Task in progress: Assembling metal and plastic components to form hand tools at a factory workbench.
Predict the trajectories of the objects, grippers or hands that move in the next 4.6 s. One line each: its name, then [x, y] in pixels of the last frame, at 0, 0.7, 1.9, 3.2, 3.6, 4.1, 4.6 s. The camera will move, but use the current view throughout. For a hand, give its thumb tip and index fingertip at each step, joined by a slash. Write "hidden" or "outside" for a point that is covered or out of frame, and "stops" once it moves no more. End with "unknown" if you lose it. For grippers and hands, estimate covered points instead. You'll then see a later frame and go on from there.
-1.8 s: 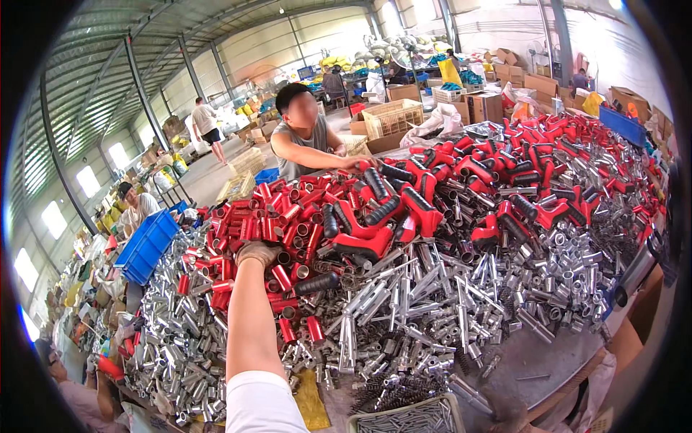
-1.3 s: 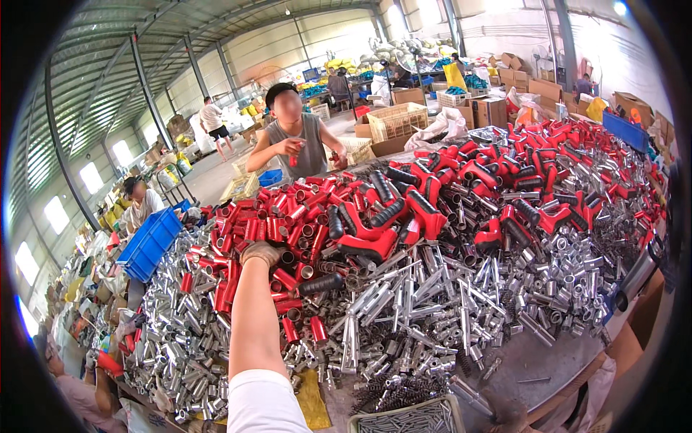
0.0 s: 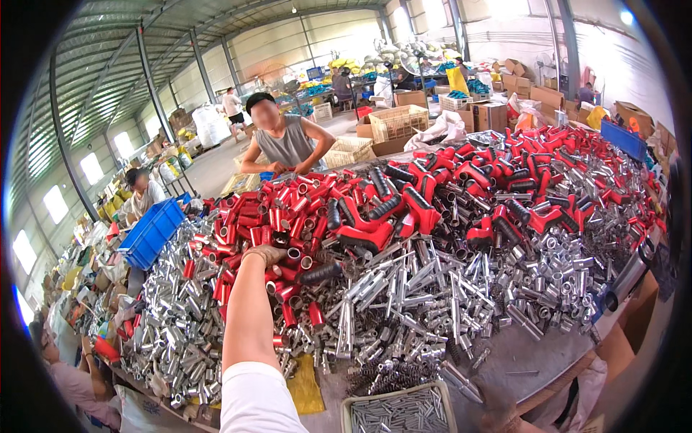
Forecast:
long silver metal tube: [463, 384] [456, 382] [459, 427] outside outside outside outside
red cylindrical sleeve: hidden hidden [394, 423] outside outside outside outside
red cylindrical sleeve: hidden [280, 334] [320, 391] stops
left hand: [291, 253]/[280, 257] [288, 306]/[269, 300] outside/[418, 429] outside outside outside outside
right hand: [474, 404]/[477, 381] [466, 403]/[473, 382] outside outside outside outside [598, 338]/[614, 313]

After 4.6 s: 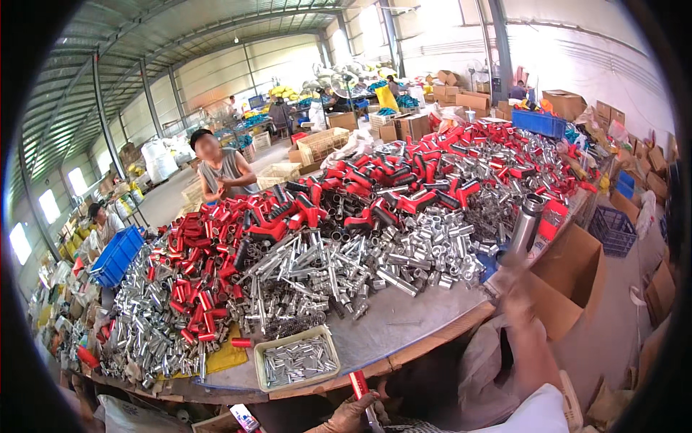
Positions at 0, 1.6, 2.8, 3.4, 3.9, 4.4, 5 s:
steel thermos bottle: [526, 227] [420, 363] [331, 394] [339, 394] [334, 392] [343, 387] [341, 386]
long silver metal tube: [371, 416] [306, 368] stops
red cylindrical sleeve: [359, 384] [282, 326] [291, 328] stops
left hand: [373, 390]/[379, 396] [294, 335]/[302, 338] [304, 338]/[309, 343] stops
right hand: [494, 288]/[512, 265] [418, 376]/[398, 311] [333, 413]/[346, 383] [319, 400]/[336, 390] [330, 408]/[330, 376] [332, 403]/[326, 390] [329, 410]/[335, 386]

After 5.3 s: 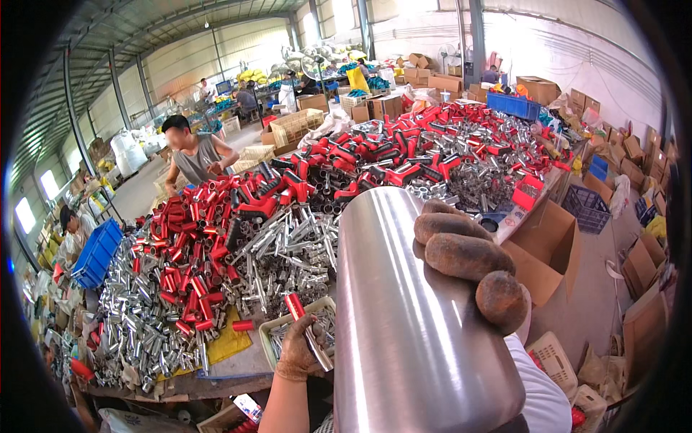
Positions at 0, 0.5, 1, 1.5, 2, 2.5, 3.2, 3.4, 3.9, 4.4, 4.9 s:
steel thermos bottle: [419, 317] [425, 313] [437, 306] [447, 301] [457, 300] [456, 294] [518, 260] [540, 240] [527, 195] [513, 195] [500, 201]
long silver metal tube: [317, 347] [316, 347] [317, 347] [316, 349] [317, 348] [316, 348] [308, 350] [307, 353] [298, 348] [315, 354] [325, 389]
red cylindrical sleeve: [294, 306] [295, 306] [295, 306] [294, 307] [294, 307] [293, 306] [286, 309] [285, 308] [283, 316] [291, 316] [317, 357]
left hand: [308, 316]/[314, 319] [309, 315]/[314, 319] [309, 316]/[314, 319] [307, 315]/[313, 318] [308, 315]/[314, 318] [308, 315]/[314, 319] [297, 317]/[306, 321] [299, 319]/[302, 320] [294, 322]/[287, 321] [302, 328]/[309, 325] [340, 367]/[331, 362]
right hand: [410, 343]/[440, 295] [415, 318]/[454, 284] [417, 313]/[437, 301] [415, 317]/[475, 288] [395, 307]/[502, 289] [431, 303]/[476, 288] [491, 279]/[523, 248] [505, 272]/[541, 222] [517, 206]/[531, 189] [505, 206]/[523, 193] [401, 262]/[398, 248]

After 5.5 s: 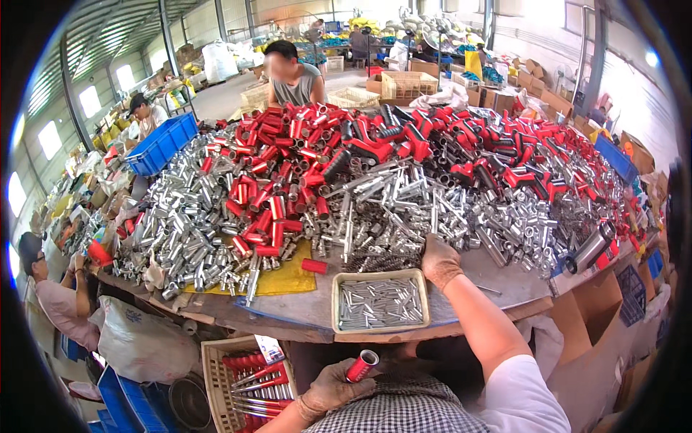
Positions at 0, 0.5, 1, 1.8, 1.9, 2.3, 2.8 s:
red cylindrical sleeve: [361, 366] [361, 362] [387, 356] [380, 325] [381, 325] [373, 327] [369, 322]
left hand: [374, 384]/[374, 368] [374, 380]/[371, 369] [395, 366]/[392, 352] [384, 336]/[378, 322] [391, 336]/[382, 321] [385, 337]/[377, 323] [378, 332]/[373, 323]
right hand: [430, 251]/[434, 245] [449, 249]/[453, 246] [413, 347]/[398, 342] [425, 271]/[402, 235] [452, 175]/[438, 157] [461, 183]/[459, 174] [493, 271]/[482, 238]

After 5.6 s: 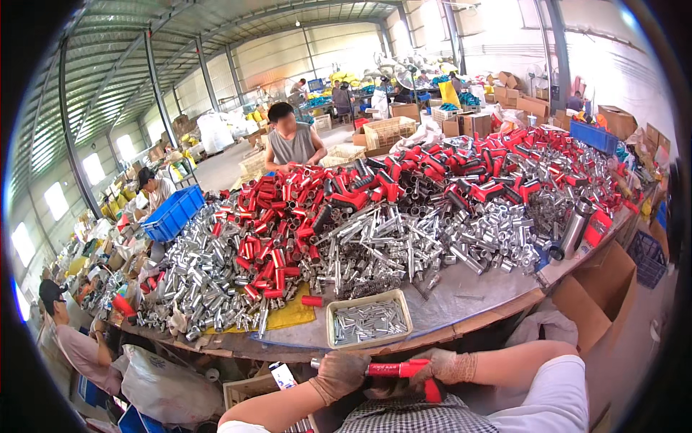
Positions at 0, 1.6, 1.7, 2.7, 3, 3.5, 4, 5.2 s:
long silver metal tube: [322, 364] [358, 374] [361, 372] hidden hidden hidden hidden hidden
red cylindrical sleeve: [383, 370] [346, 389] [348, 388] hidden hidden hidden hidden hidden
red and black pistol-grip handle: [423, 377] [335, 410] [336, 410] hidden hidden hidden [351, 414] hidden
left hand: [370, 374]/[362, 366] [358, 386]/[367, 382] [359, 383]/[369, 381] [405, 366]/[413, 347] [396, 367]/[399, 345] [401, 363]/[403, 354] [395, 376]/[398, 369] [407, 382]/[404, 372]
right hand: [413, 384]/[401, 374] [423, 304]/[414, 293] [425, 299]/[417, 290] [398, 362]/[381, 357] [435, 302]/[426, 301] [439, 269]/[435, 266] [427, 267]/[424, 264] [395, 378]/[399, 356]

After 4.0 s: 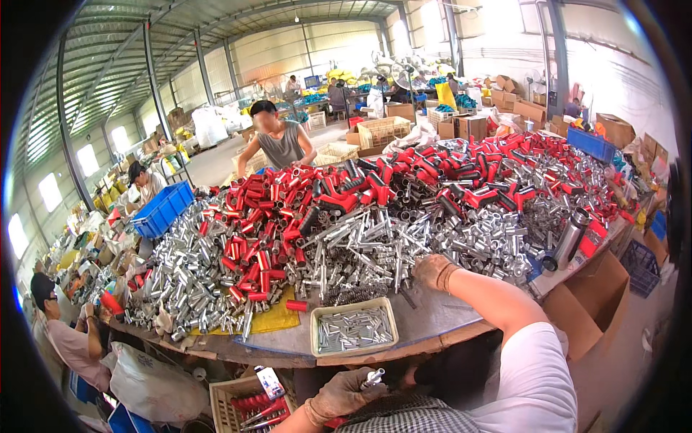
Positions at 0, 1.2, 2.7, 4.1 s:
red and black pistol-grip handle: [335, 421] hidden hidden [430, 394]
left hand: [381, 387]/[385, 378] [394, 393]/[391, 382] [392, 398]/[395, 380] [283, 382]/[259, 377]
right hand: [422, 273]/[419, 269] [381, 388]/[387, 366] [389, 392]/[377, 368] [426, 399]/[435, 394]

